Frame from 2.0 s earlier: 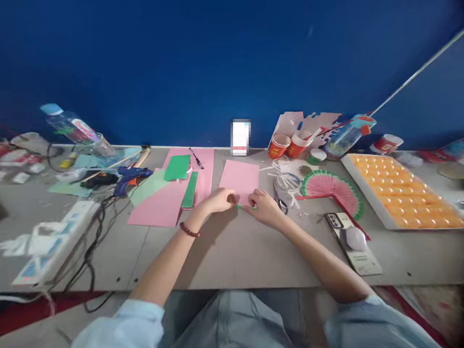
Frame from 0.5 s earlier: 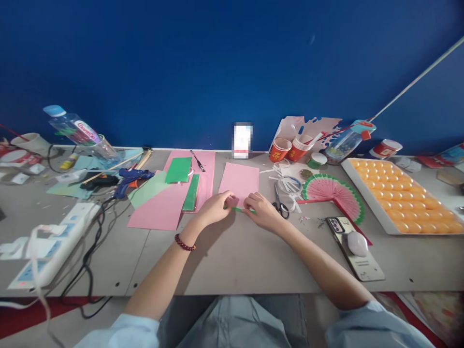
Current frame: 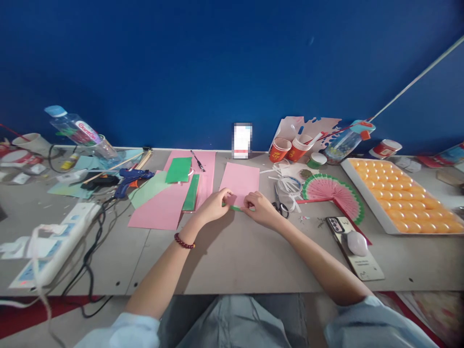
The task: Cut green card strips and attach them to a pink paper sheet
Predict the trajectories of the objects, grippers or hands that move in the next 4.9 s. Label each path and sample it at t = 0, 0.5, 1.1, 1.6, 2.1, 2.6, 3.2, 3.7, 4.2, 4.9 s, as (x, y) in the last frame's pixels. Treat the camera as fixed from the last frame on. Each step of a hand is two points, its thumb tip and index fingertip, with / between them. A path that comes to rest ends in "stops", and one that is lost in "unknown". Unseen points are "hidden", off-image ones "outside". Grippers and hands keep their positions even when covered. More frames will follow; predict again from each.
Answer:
left hand: (229, 204)/(234, 197) (229, 202)/(232, 195) (227, 199)/(230, 192) (227, 200)/(232, 195) (226, 199)/(231, 192) (227, 198)/(231, 192) (224, 199)/(228, 193) (223, 200)/(228, 194) (221, 200)/(225, 193) (217, 196)/(226, 195)
right hand: (243, 208)/(248, 210) (239, 209)/(247, 209) (236, 207)/(248, 207) (244, 205)/(246, 206) (252, 216)/(242, 210) (248, 222)/(239, 211) stops

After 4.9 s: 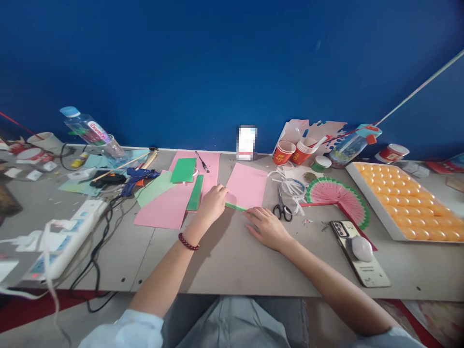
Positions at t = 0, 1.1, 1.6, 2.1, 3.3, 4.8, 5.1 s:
narrow green card strip: (239, 208) (250, 202) (253, 201) (249, 201) (247, 202) (230, 201) (222, 201)
left hand: (220, 197)/(229, 196) (243, 215)/(247, 212) (250, 221)/(250, 212) (251, 221)/(248, 214) (233, 210)/(236, 209) (219, 190)/(216, 185) (214, 185)/(212, 182)
right hand: (249, 224)/(243, 215) (255, 213)/(250, 204) (265, 208)/(260, 201) (255, 214)/(251, 203) (254, 215)/(250, 203) (260, 212)/(254, 199) (273, 200)/(276, 186)

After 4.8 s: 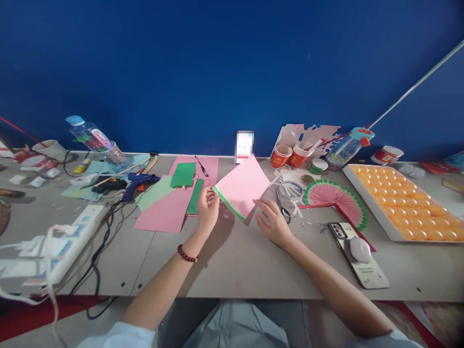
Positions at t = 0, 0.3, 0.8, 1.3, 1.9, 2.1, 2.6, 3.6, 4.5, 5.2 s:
pink paper sheet: (243, 186) (244, 192) (253, 209) (255, 210) (256, 210) (255, 210) (257, 204) (256, 186) (257, 190) (254, 218)
narrow green card strip: (228, 204) (220, 204) (221, 217) (223, 219) (224, 220) (224, 220) (221, 201) (225, 184) (230, 184) (247, 184)
left hand: (218, 193)/(215, 189) (213, 189)/(211, 185) (226, 192)/(223, 201) (222, 191)/(218, 205) (224, 192)/(222, 203) (224, 191)/(221, 205) (233, 198)/(229, 189) (232, 198)/(231, 198) (234, 199)/(233, 201) (225, 195)/(226, 191)
right hand: (258, 215)/(252, 202) (271, 202)/(274, 189) (279, 196)/(276, 198) (278, 198)/(279, 201) (280, 197)/(280, 201) (280, 197)/(281, 202) (287, 195)/(284, 195) (257, 224)/(253, 227) (264, 219)/(257, 215) (272, 201)/(270, 199)

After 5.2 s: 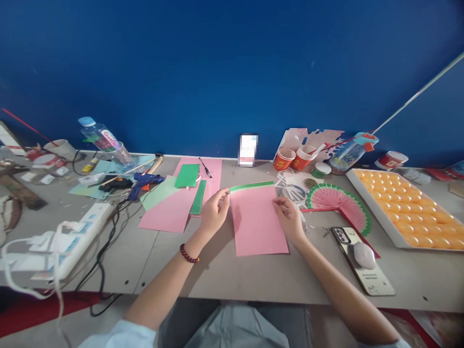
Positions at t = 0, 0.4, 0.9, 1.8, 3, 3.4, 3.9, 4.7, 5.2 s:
pink paper sheet: (258, 219) (254, 214) (247, 216) stops
light green card: (160, 192) (160, 192) (167, 188) (221, 183) (239, 193) (231, 186) (225, 181) stops
black-handled scissors: (287, 216) (287, 216) (287, 216) (283, 206) (286, 197) (281, 194) (262, 211) (256, 217) (256, 217)
left hand: (228, 196)/(230, 192) (196, 192)/(197, 194) (166, 199)/(164, 200) (211, 185)/(212, 187) (231, 197)/(230, 200) (233, 198)/(227, 193) stops
right hand: (275, 204)/(273, 201) (266, 209)/(267, 194) (259, 216)/(263, 193) (282, 210)/(280, 205) (286, 199)/(290, 202) (282, 198)/(282, 199) (259, 216)/(260, 216) (248, 225)/(255, 223) (249, 224)/(255, 223)

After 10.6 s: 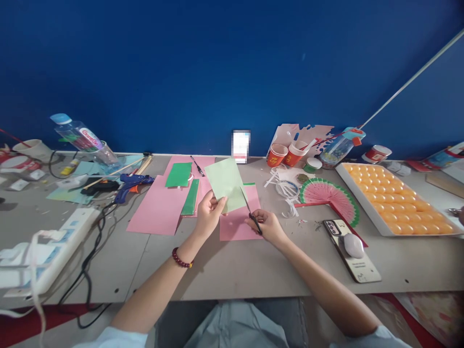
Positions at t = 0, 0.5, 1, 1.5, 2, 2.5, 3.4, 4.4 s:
light green card: (226, 185) (229, 186) (229, 187) (229, 186) (229, 187) (230, 188) (233, 191) (234, 191)
left hand: (228, 198)/(225, 191) (229, 199)/(227, 196) (231, 200)/(229, 196) (231, 200)/(229, 196) (231, 201)/(229, 196) (232, 201)/(231, 196) stops

